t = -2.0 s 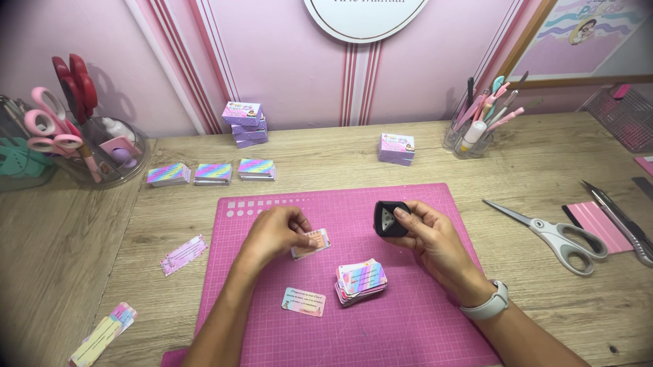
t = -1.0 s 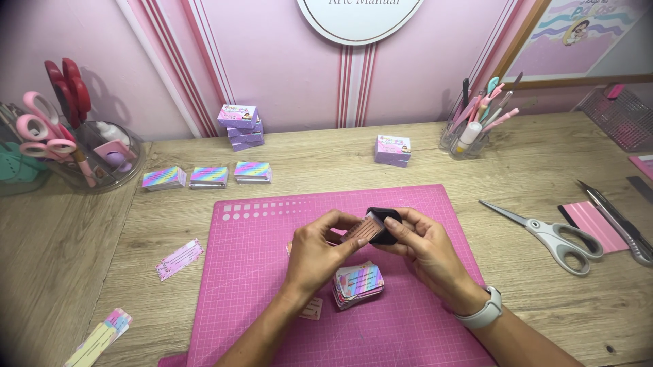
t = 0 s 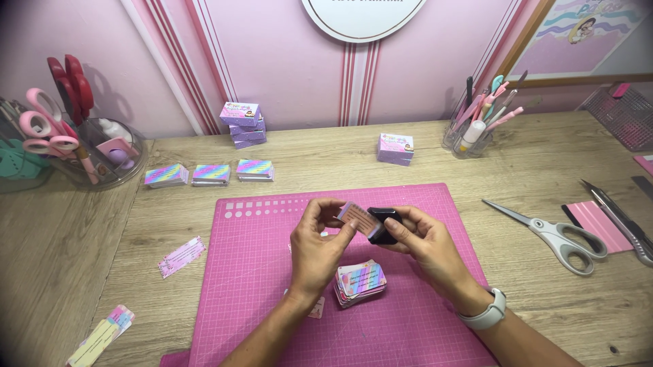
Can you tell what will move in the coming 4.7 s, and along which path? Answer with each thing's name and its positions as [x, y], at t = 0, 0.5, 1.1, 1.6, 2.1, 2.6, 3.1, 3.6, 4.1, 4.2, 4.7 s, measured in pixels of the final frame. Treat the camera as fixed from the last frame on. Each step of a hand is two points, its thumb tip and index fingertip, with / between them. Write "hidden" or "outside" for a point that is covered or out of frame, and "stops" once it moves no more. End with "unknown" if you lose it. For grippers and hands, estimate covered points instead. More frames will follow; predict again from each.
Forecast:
black corner rounder punch: [385, 225] [385, 227] [384, 225] [388, 221] [386, 223] [383, 228] [395, 214] [389, 221] [383, 227] [381, 228] [388, 221]
orange message card: [360, 220] [362, 222] [363, 231] [369, 225] [360, 224] [360, 224] [362, 276] stops
pale blue card with brown corners: hidden hidden hidden hidden hidden hidden hidden [312, 243] [359, 231] [363, 233] [367, 226]
left hand: [356, 222]/[342, 202] [360, 224]/[347, 205] [370, 230]/[359, 221] [369, 235]/[365, 214] [352, 228]/[356, 191] [361, 224]/[347, 202] [358, 271]/[359, 225] [311, 243]/[310, 233] [356, 233]/[355, 216] [361, 233]/[357, 219] [370, 240]/[364, 215]
right hand: [388, 221]/[379, 209] [386, 220]/[378, 214] [386, 218]/[378, 210] [389, 214]/[381, 206] [393, 218]/[385, 207] [387, 223]/[380, 214] [404, 206]/[395, 203] [396, 212]/[387, 208] [384, 219]/[376, 214] [382, 220]/[373, 215] [390, 214]/[383, 210]

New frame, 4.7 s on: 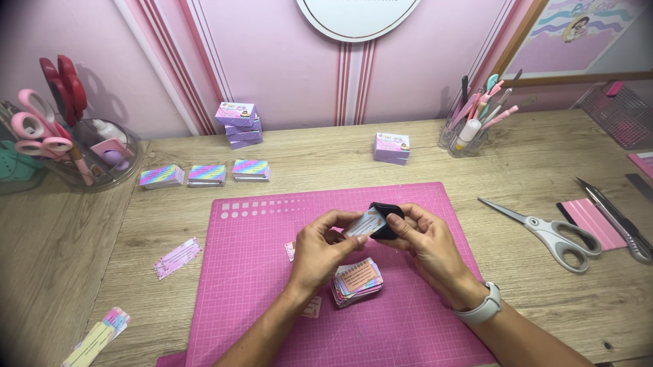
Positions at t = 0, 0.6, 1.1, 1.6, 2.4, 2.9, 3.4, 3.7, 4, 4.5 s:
black corner rounder punch: [386, 220] [381, 228] [381, 227] [386, 223] [388, 221] [380, 230] [402, 207] [398, 212] [390, 218] [383, 225]
pale blue card with brown corners: [364, 225] [358, 224] [359, 222] [364, 237] [362, 227] [357, 225] [362, 275] stops
yellow card with brown decorations: hidden hidden hidden hidden hidden hidden hidden [315, 245] [311, 242] [323, 230]
left hand: [367, 240]/[361, 214] [353, 227]/[340, 199] [355, 223]/[337, 206] [364, 230]/[352, 204] [363, 233]/[365, 211] [359, 230]/[343, 203] [364, 273]/[372, 234] [314, 254]/[314, 232] [310, 247]/[307, 235] [322, 231]/[324, 212]
right hand: [388, 214]/[380, 209] [383, 224]/[375, 211] [381, 221]/[372, 213] [392, 214]/[382, 207] [394, 212]/[383, 208] [380, 223]/[371, 215] [411, 199]/[401, 196] [406, 203]/[397, 200] [397, 209]/[388, 207] [388, 216]/[380, 213]

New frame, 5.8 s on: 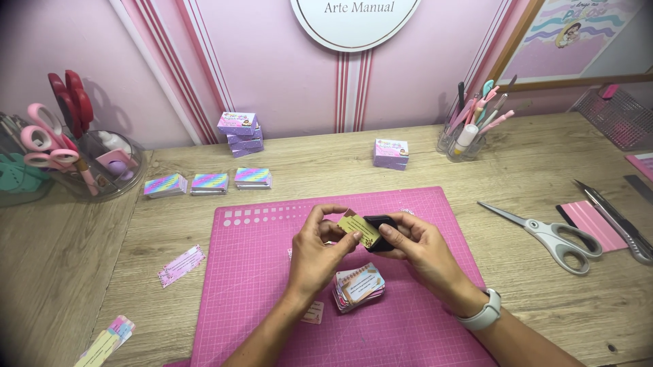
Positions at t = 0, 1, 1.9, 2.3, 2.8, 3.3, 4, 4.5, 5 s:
black corner rounder punch: [381, 232] [385, 227] [382, 231] [391, 220] [389, 224] [382, 229] [384, 228] [380, 231] [387, 221]
yellow card with brown decorations: [358, 229] [365, 232] [360, 227] [354, 236] [362, 285] stops
yellow card with pastel blue edge: hidden hidden hidden hidden [314, 246] [351, 231] [350, 231] [358, 231] [363, 233]
left hand: [360, 234]/[345, 209] [368, 241]/[364, 222] [359, 232]/[349, 210] [350, 228]/[358, 203] [316, 255]/[309, 234] [347, 236]/[343, 214] [348, 230]/[358, 216] [364, 237]/[349, 218] [356, 239]/[357, 216]
right hand: [380, 225]/[372, 218] [387, 219]/[378, 214] [384, 230]/[377, 220] [399, 212]/[390, 209] [394, 215]/[387, 211] [383, 221]/[376, 216] [390, 221]/[381, 212] [381, 225]/[373, 212] [392, 214]/[381, 207]

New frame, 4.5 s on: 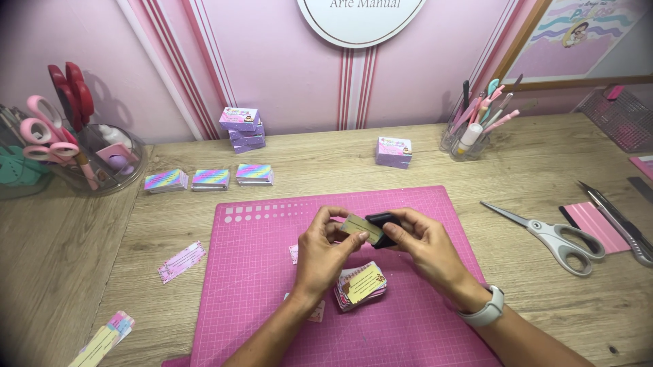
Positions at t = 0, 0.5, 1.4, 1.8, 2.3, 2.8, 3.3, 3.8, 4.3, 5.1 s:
black corner rounder punch: [383, 229] [390, 219] [386, 224] [382, 229] [402, 227] [407, 250] [405, 238] [405, 206] [384, 227] [409, 207]
yellow card with pastel blue edge: [361, 229] [366, 231] [360, 230] [361, 227] [364, 283] [368, 278] [376, 286] [361, 287] stops
pink and white message card: [294, 253] [294, 253] [294, 253] [294, 253] [294, 253] [294, 253] [294, 253] [315, 248] [365, 233] [184, 250]
left hand: [367, 235]/[352, 216] [359, 237]/[360, 214] [350, 233]/[352, 200] [355, 227]/[341, 203] [372, 274]/[380, 247] [366, 295]/[381, 257] [353, 291]/[374, 277] [310, 258]/[306, 240] [359, 245]/[348, 218] [184, 253]/[191, 228]
right hand: [384, 224]/[376, 210] [395, 213]/[384, 205] [391, 218]/[384, 207] [384, 225]/[376, 215] [403, 212]/[391, 219] [413, 236]/[398, 239] [412, 221]/[390, 224] [411, 190]/[401, 195] [386, 220]/[377, 213] [419, 193]/[404, 187]

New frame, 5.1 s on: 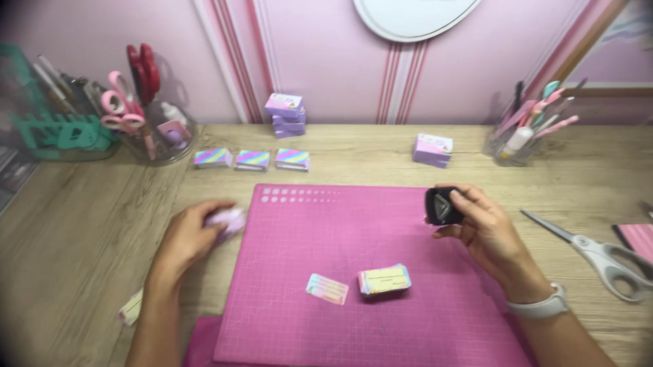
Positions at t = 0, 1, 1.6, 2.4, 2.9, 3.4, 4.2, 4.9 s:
black corner rounder punch: [443, 206] [444, 257] [442, 257] [442, 257] [442, 257] [442, 257] [442, 257] [462, 268]
yellow card with pastel blue edge: [384, 279] [387, 281] [389, 242] [372, 218] [372, 217] [371, 217] [372, 225] [369, 219]
pink and white message card: [227, 221] [217, 232] stops
stack of colorful message cards: [384, 281] [384, 283] [385, 243] [372, 220] [373, 219] [374, 219] [371, 227] [358, 218]
left hand: [224, 225]/[232, 203] [381, 289]/[377, 269] [394, 251]/[390, 234] [374, 220]/[370, 212] [371, 219]/[375, 211] [372, 219]/[375, 213] [381, 228]/[375, 222] [366, 217]/[365, 209]
right hand: [455, 193]/[439, 186] [425, 247]/[422, 233] [447, 205]/[438, 204] [397, 238]/[400, 240] [397, 241]/[400, 235] [399, 238]/[398, 235] [452, 216]/[451, 214] [445, 279]/[444, 253]

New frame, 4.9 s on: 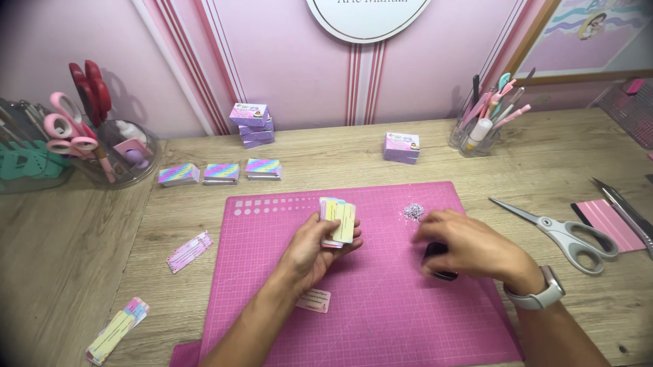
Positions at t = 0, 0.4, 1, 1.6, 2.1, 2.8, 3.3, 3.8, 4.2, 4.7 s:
orange message card: hidden [328, 225] [321, 223] [324, 226] [334, 239] [361, 264] hidden hidden hidden hidden
pale blue card with brown corners: hidden [342, 223] [334, 223] [341, 228] [363, 263] hidden hidden hidden hidden hidden
yellow card with brown decorations: [334, 219] [338, 223] [345, 230] [360, 263] hidden hidden hidden hidden hidden hidden
yellow card with pastel blue edge: [345, 223] [354, 235] [349, 268] [349, 268] [349, 268] [349, 268] [349, 268] hidden hidden hidden
stack of colorful message cards: [335, 222] [333, 228] [325, 227] [318, 225] [325, 231] [328, 235] [324, 234] [330, 238] [317, 230] [324, 235]
rainbow striped message card: hidden hidden hidden hidden hidden [338, 241] [361, 257] hidden hidden hidden
purple patterned message card: hidden hidden hidden hidden hidden hidden [331, 241] [348, 249] [362, 261] hidden
white card with purple edge: hidden hidden hidden hidden hidden hidden hidden [335, 245] [333, 239] [355, 255]
left hand: [342, 221]/[341, 212] [351, 236]/[343, 216] [349, 240]/[335, 218] [341, 231]/[326, 217] [338, 234]/[328, 217] [340, 243]/[331, 220] [335, 236]/[329, 221] [350, 252]/[343, 225] [330, 245]/[322, 218] [336, 236]/[330, 218]
right hand: [425, 274]/[421, 248] [353, 233]/[355, 209] [347, 230]/[350, 216] [361, 259]/[358, 225] [359, 257]/[358, 241] [359, 246]/[358, 234] [360, 257]/[359, 232] [345, 244]/[348, 229] [362, 258]/[364, 238] [354, 250]/[354, 228]

